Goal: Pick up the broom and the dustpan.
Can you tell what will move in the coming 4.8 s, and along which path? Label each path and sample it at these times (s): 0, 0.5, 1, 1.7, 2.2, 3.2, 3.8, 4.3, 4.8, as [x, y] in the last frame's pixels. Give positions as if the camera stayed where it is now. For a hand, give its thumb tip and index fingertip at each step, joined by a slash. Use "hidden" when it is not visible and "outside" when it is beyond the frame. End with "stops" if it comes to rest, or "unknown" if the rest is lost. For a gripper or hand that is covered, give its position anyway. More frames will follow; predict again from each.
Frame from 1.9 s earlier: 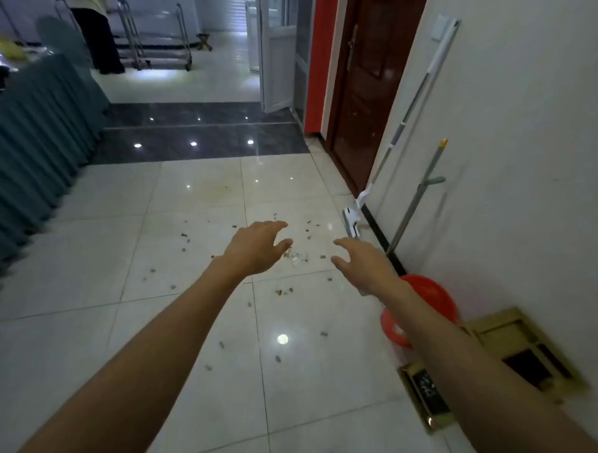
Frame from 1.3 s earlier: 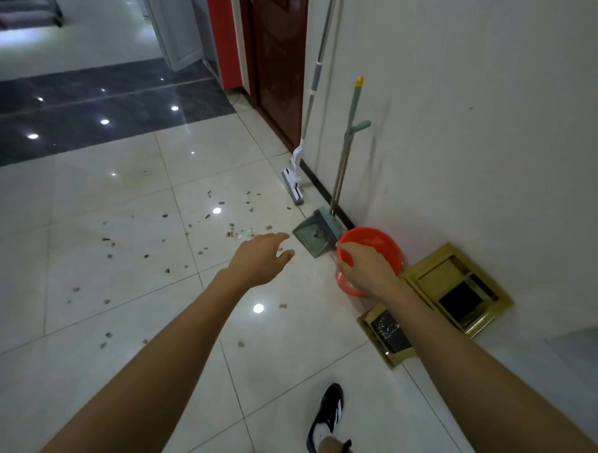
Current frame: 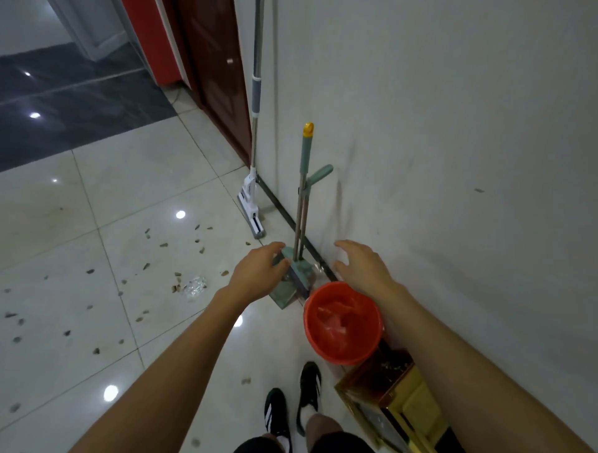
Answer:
green broom with yellow handle tip: [301, 204] [301, 204] [301, 204] [304, 201] [294, 202] [290, 208] [286, 215] [278, 219] [280, 221]
green long-handled dustpan: [292, 282] [292, 282] [292, 282] [292, 282] [281, 274] [291, 271] [268, 264] [264, 265] [268, 261]
left hand: [289, 257]/[284, 244] [294, 209]/[287, 200] [300, 184]/[295, 176] [308, 179]/[306, 179] [298, 181]/[298, 181] [293, 187]/[284, 186] [302, 207]/[283, 198] [288, 213]/[276, 203] [284, 216]/[285, 211]
right hand: [337, 261]/[337, 248] [329, 206]/[331, 190] [317, 182]/[318, 169] [320, 185]/[317, 174] [321, 188]/[318, 173] [300, 210]/[307, 211] [306, 220]/[297, 216] [307, 200]/[302, 192] [279, 199]/[279, 184]

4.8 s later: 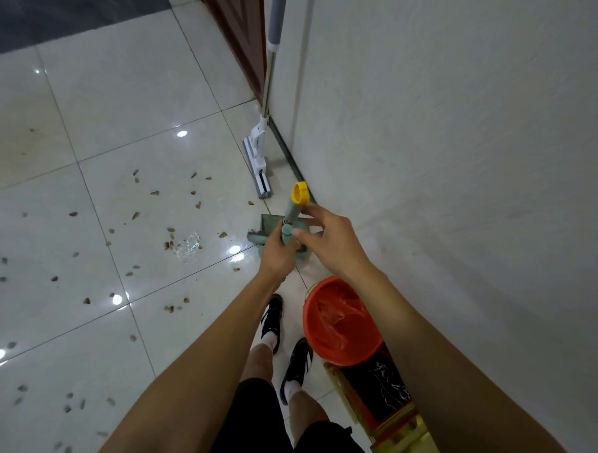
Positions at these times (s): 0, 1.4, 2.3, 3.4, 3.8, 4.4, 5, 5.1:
green broom with yellow handle tip: [290, 218] outside outside outside outside outside outside outside
green long-handled dustpan: [271, 232] [170, 409] outside outside outside outside outside outside
left hand: [296, 234]/[298, 222] outside outside outside outside outside outside outside
right hand: [293, 229]/[295, 201] outside outside outside outside outside outside outside

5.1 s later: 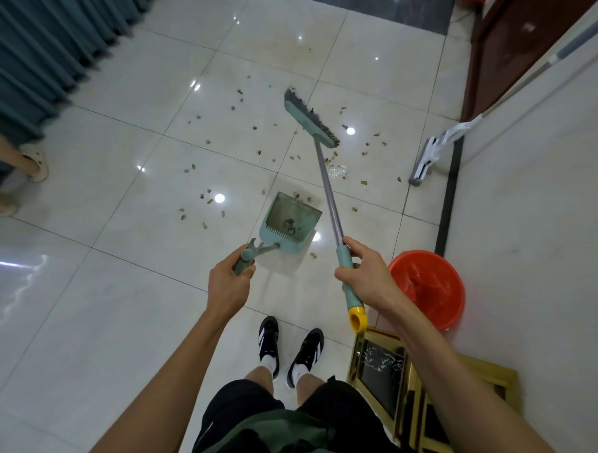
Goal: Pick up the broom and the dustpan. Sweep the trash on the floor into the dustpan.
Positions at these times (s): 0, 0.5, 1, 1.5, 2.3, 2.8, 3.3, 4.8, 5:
green broom with yellow handle tip: [332, 204] [312, 223] [270, 229] [196, 242] [125, 209] [120, 179] [106, 181] [173, 162] [155, 150]
green long-handled dustpan: [290, 223] [259, 234] [217, 248] [154, 257] [79, 221] [57, 202] [39, 195] [90, 150] [77, 141]
left hand: [252, 265]/[251, 245] [225, 279]/[222, 256] [183, 301]/[177, 280] [122, 310]/[117, 290] [62, 270]/[59, 249] [38, 244]/[36, 224] [16, 233]/[19, 214] [57, 168]/[71, 152] [42, 157]/[56, 141]
right hand: [335, 270]/[339, 235] [321, 278]/[326, 248] [295, 286]/[295, 269] [232, 293]/[229, 276] [156, 245]/[160, 237] [152, 210]/[156, 201] [131, 204]/[140, 195] [199, 184]/[204, 186] [180, 177]/[183, 179]

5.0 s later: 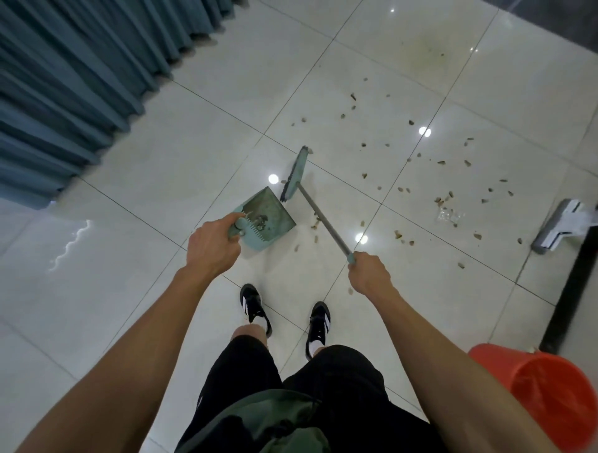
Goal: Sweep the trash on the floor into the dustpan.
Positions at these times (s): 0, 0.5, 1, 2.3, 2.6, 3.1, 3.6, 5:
green broom with yellow handle tip: [326, 223] [270, 176] [279, 167] [283, 104] [278, 74] [292, 83] [305, 127] [342, 39]
green long-handled dustpan: [263, 219] [204, 168] [216, 132] [226, 61] [221, 33] [244, 22] [254, 28] outside
left hand: [229, 238]/[241, 215] [177, 183]/[189, 168] [189, 159]/[204, 144] [196, 72]/[212, 60] [192, 43]/[208, 32] [209, 32]/[225, 23] [222, 27]/[242, 24] outside
right hand: [355, 267]/[353, 266] [287, 213]/[290, 214] [287, 202]/[290, 201] [292, 138]/[294, 143] [282, 101]/[282, 107] [296, 116]/[297, 121] [302, 163]/[304, 168] [334, 67]/[333, 74]

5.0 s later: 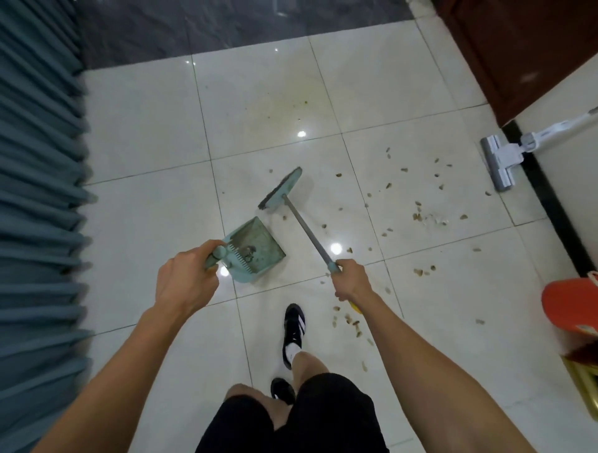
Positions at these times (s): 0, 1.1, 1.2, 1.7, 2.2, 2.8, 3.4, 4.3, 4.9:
green broom with yellow handle tip: [310, 234] [293, 201] [299, 208] [331, 256] [341, 259] [331, 180] [340, 190] [360, 171] [387, 135]
green long-handled dustpan: [252, 249] [253, 200] [254, 204] [261, 233] [269, 235] [290, 162] [295, 143] [321, 136] [360, 92]
left hand: [204, 267]/[219, 247] [209, 210]/[219, 191] [210, 212]/[221, 193] [222, 224]/[238, 211] [243, 214]/[256, 209] [261, 156]/[275, 147] [259, 137]/[276, 129] [292, 124]/[310, 119] [329, 93]/[343, 87]
right hand: [335, 271]/[333, 271] [311, 229]/[308, 233] [318, 238]/[316, 247] [350, 299]/[351, 300] [351, 301]/[349, 304] [343, 209]/[340, 216] [349, 225]/[346, 235] [348, 215]/[351, 214] [378, 175]/[379, 175]

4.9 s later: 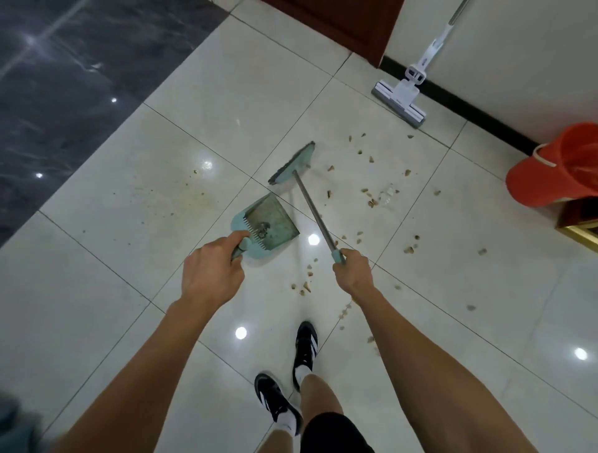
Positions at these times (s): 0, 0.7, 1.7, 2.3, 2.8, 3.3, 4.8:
green broom with yellow handle tip: [316, 214] [322, 207] [355, 287] [376, 236] [362, 144] [356, 104] [363, 267]
green long-handled dustpan: [265, 226] [282, 221] [281, 217] [316, 179] [315, 94] [322, 63] [345, 164]
left hand: [234, 255]/[244, 235] [255, 242]/[252, 229] [238, 231]/[241, 223] [268, 185]/[271, 181] [274, 93]/[276, 92] [287, 59]/[288, 59] [313, 134]/[320, 133]
right hand: [340, 265]/[338, 258] [340, 248]/[337, 248] [366, 349]/[362, 339] [384, 292]/[378, 284] [362, 188]/[364, 185] [351, 135]/[351, 138] [344, 324]/[351, 314]

